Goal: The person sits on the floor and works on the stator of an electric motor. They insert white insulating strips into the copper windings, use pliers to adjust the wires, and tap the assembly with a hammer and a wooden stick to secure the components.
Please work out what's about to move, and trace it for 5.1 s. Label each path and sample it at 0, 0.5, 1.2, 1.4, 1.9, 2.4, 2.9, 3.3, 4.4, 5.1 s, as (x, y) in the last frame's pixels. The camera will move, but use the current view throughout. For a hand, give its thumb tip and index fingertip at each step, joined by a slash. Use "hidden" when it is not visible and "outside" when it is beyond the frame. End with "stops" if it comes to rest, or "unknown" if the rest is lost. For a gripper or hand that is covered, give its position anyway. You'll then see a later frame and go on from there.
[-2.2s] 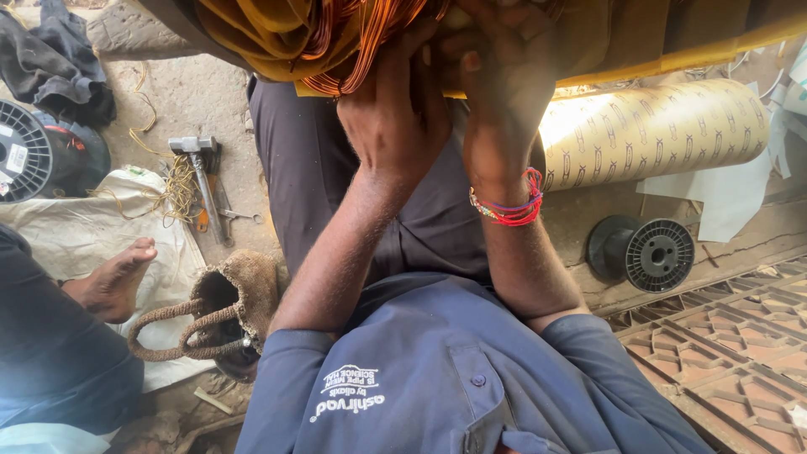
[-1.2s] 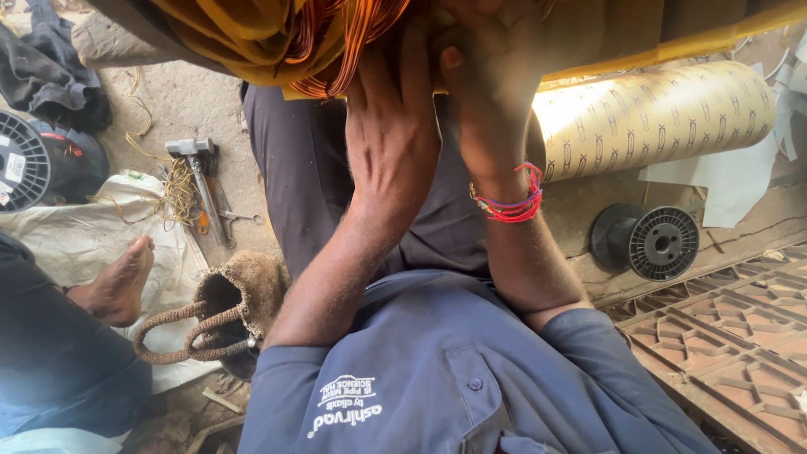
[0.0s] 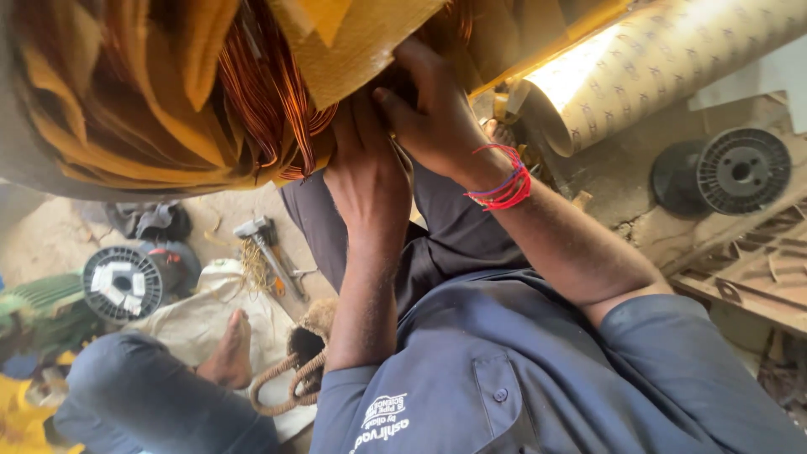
left hand: (380, 124)/(354, 82) (386, 116)/(348, 80) (393, 123)/(359, 80) (394, 125)/(358, 82) (380, 113)/(358, 78) (386, 111)/(364, 76) (392, 115)/(368, 73) (396, 114)/(365, 75) (378, 115)/(353, 74) (386, 115)/(356, 75)
right hand: (384, 96)/(369, 53) (382, 103)/(373, 69) (378, 97)/(358, 51) (372, 95)/(358, 51) (380, 106)/(371, 60) (386, 105)/(376, 60) (385, 108)/(384, 54) (382, 112)/(379, 63) (403, 97)/(412, 59) (400, 96)/(412, 78)

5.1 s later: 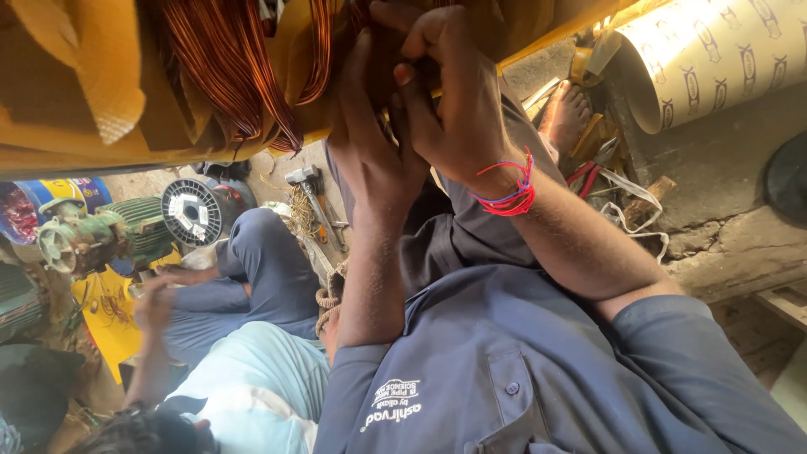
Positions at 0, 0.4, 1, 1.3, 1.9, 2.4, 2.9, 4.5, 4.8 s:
hammer with gray handle: (614, 221) (614, 221) (614, 221) hidden hidden hidden hidden (598, 241) (593, 235)
left hand: (391, 87)/(356, 40) (391, 87)/(360, 43) (408, 94)/(371, 54) (406, 102)/(371, 60) (374, 129)/(356, 116) (357, 144)/(331, 124) (320, 90)/(257, 82) (227, 142)/(197, 129) (256, 131)/(222, 122)
right hand: (409, 65)/(419, 44) (411, 70)/(422, 53) (412, 90)/(405, 57) (402, 98)/(400, 67) (408, 96)/(392, 71) (412, 94)/(383, 55) (408, 97)/(380, 51) (604, 209)/(629, 218) (568, 223)/(601, 224)

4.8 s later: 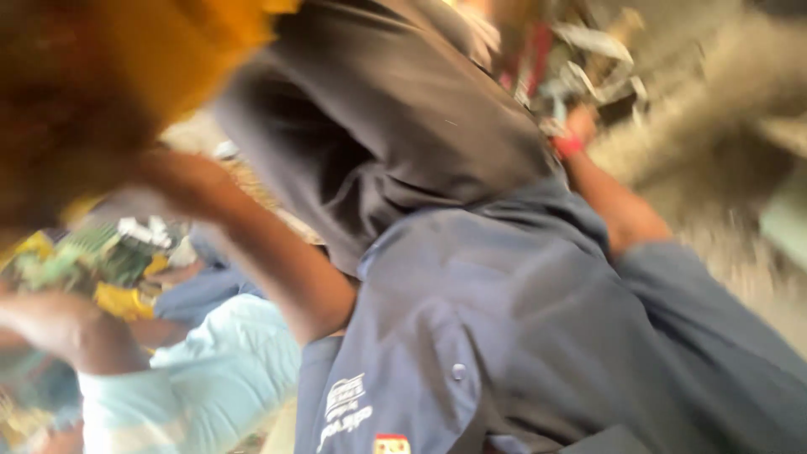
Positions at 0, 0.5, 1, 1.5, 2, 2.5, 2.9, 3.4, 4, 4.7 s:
wooden stick: (612, 44) (612, 44) (603, 74) (555, 77) (321, 119) (306, 156) (309, 168) (349, 154) (328, 158) (363, 155)
hammer with gray handle: (557, 107) (578, 113) (605, 120) (655, 135) (576, 96) (570, 56) (644, 38) (137, 167) outside (511, 35)
left hand: (111, 140)/(60, 147) (112, 63)/(57, 81) (142, 128)/(68, 163) (506, 185)/(485, 87) (410, 145)/(432, 88) (351, 163)/(388, 105) (344, 165)/(391, 116) (367, 141)/(408, 104) (346, 143)/(393, 99) (403, 158)/(436, 118)
right hand: (523, 107)/(559, 96) (527, 89)/(549, 77) (580, 111)/(578, 105) (608, 151)/(576, 115) (612, 77)/(593, 74) (619, 27)/outside (672, 23)/(608, 3) (308, 139)/(295, 35) outside (568, 52)/(558, 28)

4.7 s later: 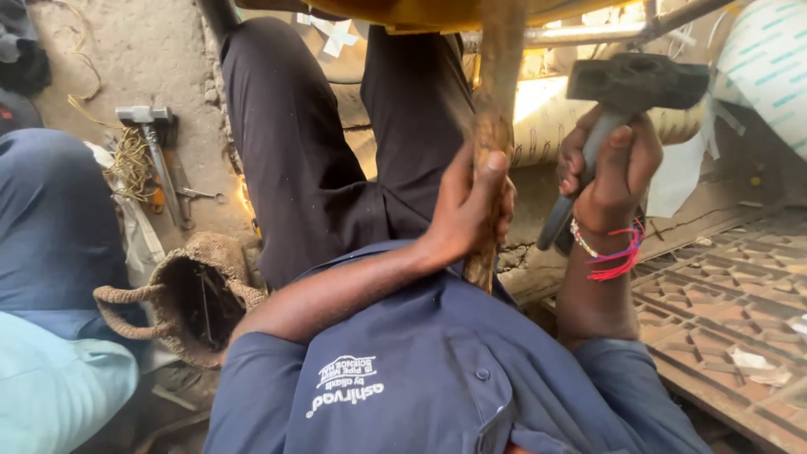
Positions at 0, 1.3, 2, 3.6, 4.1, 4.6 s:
wooden stick: (493, 136) (449, 144) (478, 141) (528, 204) stops
hammer with gray handle: (612, 116) (636, 103) (598, 109) (521, 226) stops
left hand: (497, 158)/(505, 156) (463, 155)/(476, 153) (498, 160)/(510, 153) (453, 28)/outside (414, 37)/outside outside
right hand: (628, 134)/(592, 140) (664, 121)/(614, 123) (600, 124)/(577, 111) (542, 88)/(555, 51) outside outside

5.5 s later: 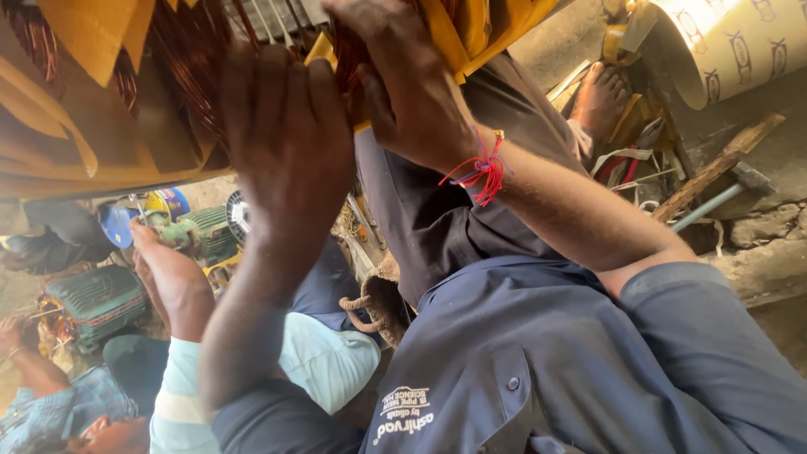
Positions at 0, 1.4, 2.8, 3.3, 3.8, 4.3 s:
left hand: (330, 92)/(311, 61) (410, 83)/(335, 39) (382, 61)/(344, 36) (383, 68)/(358, 39) (394, 75)/(357, 38) (400, 71)/(347, 32)
right hand: (366, 69)/(349, 14) (372, 26)/(383, 22) (370, 35)/(364, 15) (371, 39)/(379, 17) (380, 44)/(368, 21) (370, 42)/(354, 9)

